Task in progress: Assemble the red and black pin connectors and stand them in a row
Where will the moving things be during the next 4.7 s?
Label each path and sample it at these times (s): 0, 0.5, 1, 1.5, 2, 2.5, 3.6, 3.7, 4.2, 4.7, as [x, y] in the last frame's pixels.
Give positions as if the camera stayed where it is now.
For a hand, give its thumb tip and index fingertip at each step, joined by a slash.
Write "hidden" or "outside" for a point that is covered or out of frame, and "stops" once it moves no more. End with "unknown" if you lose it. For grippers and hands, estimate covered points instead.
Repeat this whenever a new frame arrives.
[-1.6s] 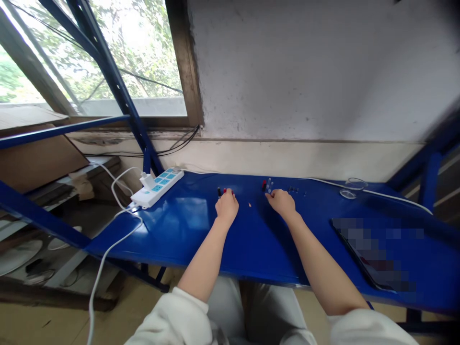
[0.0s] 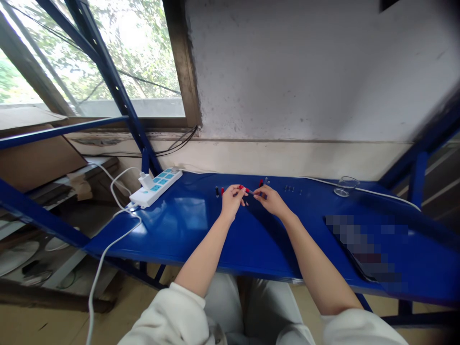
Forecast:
red pin connector: [244, 190] [247, 192] [259, 190] stops
red pin connector: [222, 191] [222, 191] [222, 191] [222, 191] [222, 191] [222, 191] [245, 188] [248, 189] [251, 191] [242, 188]
clear connector sleeve: [254, 194] [268, 194] [266, 191] [267, 190] [266, 191] hidden hidden hidden hidden hidden
clear connector sleeve: [223, 197] [223, 197] [223, 197] [223, 197] [223, 197] [232, 194] [252, 187] [254, 189] [255, 191] [250, 189]
left hand: [246, 188]/[243, 188] [250, 192]/[248, 193] [260, 193]/[260, 192] [262, 193]/[261, 193] [262, 194]/[258, 192] [235, 195]/[225, 181] [245, 189]/[243, 187] [248, 190]/[246, 188] [247, 189]/[247, 192] [239, 184]/[241, 188]
right hand: [256, 196]/[254, 195] [269, 195]/[269, 194] [267, 194]/[267, 194] [267, 194]/[266, 193] [267, 194]/[267, 193] [265, 197]/[265, 200] unknown

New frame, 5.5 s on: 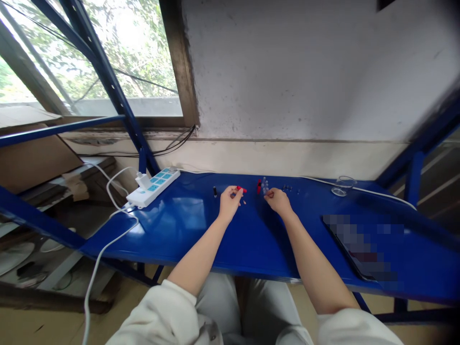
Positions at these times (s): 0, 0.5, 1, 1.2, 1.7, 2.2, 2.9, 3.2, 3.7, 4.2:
red pin connector: [241, 190] [257, 191] stops
black pin connector: [215, 192] [215, 192] [215, 192] [215, 192] [215, 190] [215, 189] [237, 190] [237, 189] [240, 193] [236, 192]
clear connector sleeve: [215, 196] [215, 196] [215, 196] [215, 196] [215, 195] [216, 193] [245, 192] stops
left hand: [242, 189]/[242, 190] [258, 194]/[258, 195] [258, 196]/[257, 196] [260, 196]/[255, 194] [222, 188]/[213, 179] [218, 188]/[219, 185] [242, 191]/[240, 189] [241, 189]/[239, 187] [238, 187]/[238, 194] [234, 184]/[233, 199]
right hand: [266, 197]/[266, 196] [265, 195]/[266, 196] [265, 196]/[266, 196] [265, 197]/[266, 197] [267, 202]/[265, 202] [247, 199]/[246, 201] [251, 189]/[251, 200] [250, 188]/[249, 198] [248, 189]/[248, 199] [247, 191]/[246, 198]

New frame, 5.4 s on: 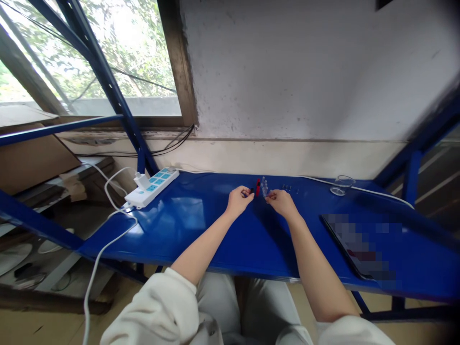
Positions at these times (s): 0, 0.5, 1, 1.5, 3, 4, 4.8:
black pin connector: [246, 194] [257, 196] [258, 196] [250, 193] [241, 189] [244, 192] [212, 190]
clear connector sleeve: [267, 196] [264, 198] [265, 197] [265, 196] [252, 194] [249, 194] [213, 195]
left hand: [253, 194]/[250, 193] [259, 200]/[257, 199] [259, 201]/[260, 191] [251, 193]/[253, 191] [243, 192]/[244, 184] [248, 195]/[247, 189] [214, 194]/[213, 195]
right hand: [267, 199]/[267, 199] [265, 201]/[266, 201] [265, 201]/[266, 201] [266, 200]/[267, 200] [256, 200]/[256, 200] [251, 199]/[251, 198] [256, 194]/[254, 192]

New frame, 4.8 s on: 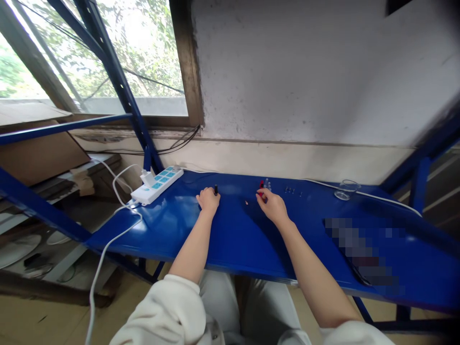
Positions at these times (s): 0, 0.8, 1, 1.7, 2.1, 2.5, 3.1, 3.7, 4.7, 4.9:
red pin connector: [261, 194] [261, 194] [261, 194] [258, 195] [252, 191] [247, 189] [247, 190] [250, 190] [256, 193] [255, 190]
left hand: [217, 193]/[216, 195] [247, 194]/[244, 182] [258, 203]/[261, 188] [256, 198]/[259, 196] [249, 192]/[250, 192] [243, 190]/[242, 190] [243, 191]/[241, 191] [244, 191]/[244, 187] [251, 195]/[251, 193] [250, 190]/[251, 189]
right hand: [259, 196]/[257, 193] [271, 200]/[274, 198] [270, 201]/[272, 199] [265, 204]/[266, 200] [262, 204]/[264, 197] [262, 204]/[264, 197] [264, 191]/[262, 191] [265, 189]/[265, 191] [258, 202]/[259, 183] [257, 203]/[257, 183]

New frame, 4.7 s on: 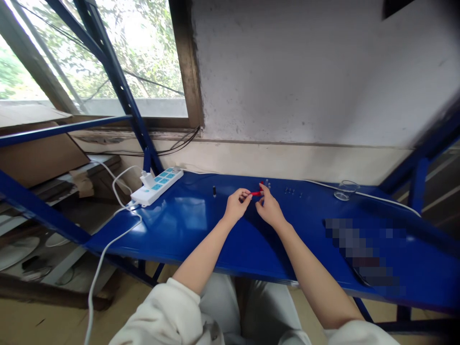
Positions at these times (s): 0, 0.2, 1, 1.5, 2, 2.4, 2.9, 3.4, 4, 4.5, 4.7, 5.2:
red pin connector: [262, 190] [262, 190] [262, 190] [262, 190] [262, 190] [262, 190] [261, 191] [252, 193] [249, 196] [247, 193] stops
red pin connector: [256, 194] [255, 191] [220, 191] stops
clear connector sleeve: [261, 194] [259, 193] [220, 195] stops
left hand: [252, 196]/[251, 194] [250, 191]/[251, 190] [220, 186]/[220, 187] [220, 188]/[220, 188] [221, 188]/[222, 184] [252, 193]/[255, 182] [258, 197]/[263, 189] [249, 193]/[251, 193] [247, 195]/[246, 196] [244, 193]/[243, 193] stops
right hand: [259, 203]/[259, 184] [257, 204]/[257, 184] [258, 203]/[254, 187] [259, 201]/[255, 188] [272, 197]/[268, 193] [267, 204]/[267, 197] [264, 204]/[265, 197] [260, 201]/[264, 195] unknown

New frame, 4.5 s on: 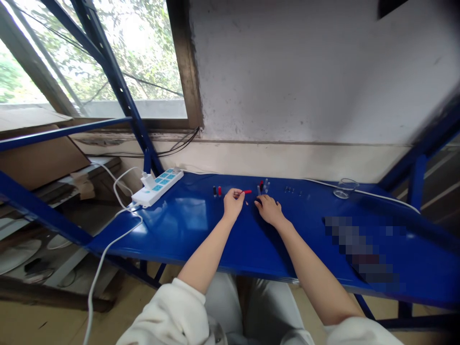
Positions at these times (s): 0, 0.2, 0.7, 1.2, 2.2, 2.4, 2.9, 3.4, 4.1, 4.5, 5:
red pin connector: [247, 193] [246, 192] [247, 191] [256, 190] [257, 195] [257, 193] [227, 189] stops
clear connector sleeve: [259, 190] [260, 187] [258, 190] [261, 190] [260, 195] [260, 194] [227, 193] stops
left hand: [244, 193]/[243, 193] [243, 193]/[243, 192] [243, 193]/[243, 192] [250, 194]/[251, 188] [254, 196]/[255, 195] [255, 193]/[255, 192] [226, 183]/[228, 184] [223, 186]/[224, 187] [224, 187]/[225, 187] [241, 186]/[244, 178] [258, 194]/[263, 182]
right hand: [258, 201]/[257, 197] [264, 193]/[261, 191] [267, 190]/[264, 190] [266, 189]/[265, 190] [262, 200]/[258, 188] [260, 200]/[256, 187] [260, 201]/[256, 187] [260, 200]/[255, 188] [263, 198]/[258, 187] [265, 202]/[263, 194] [261, 198]/[262, 193]

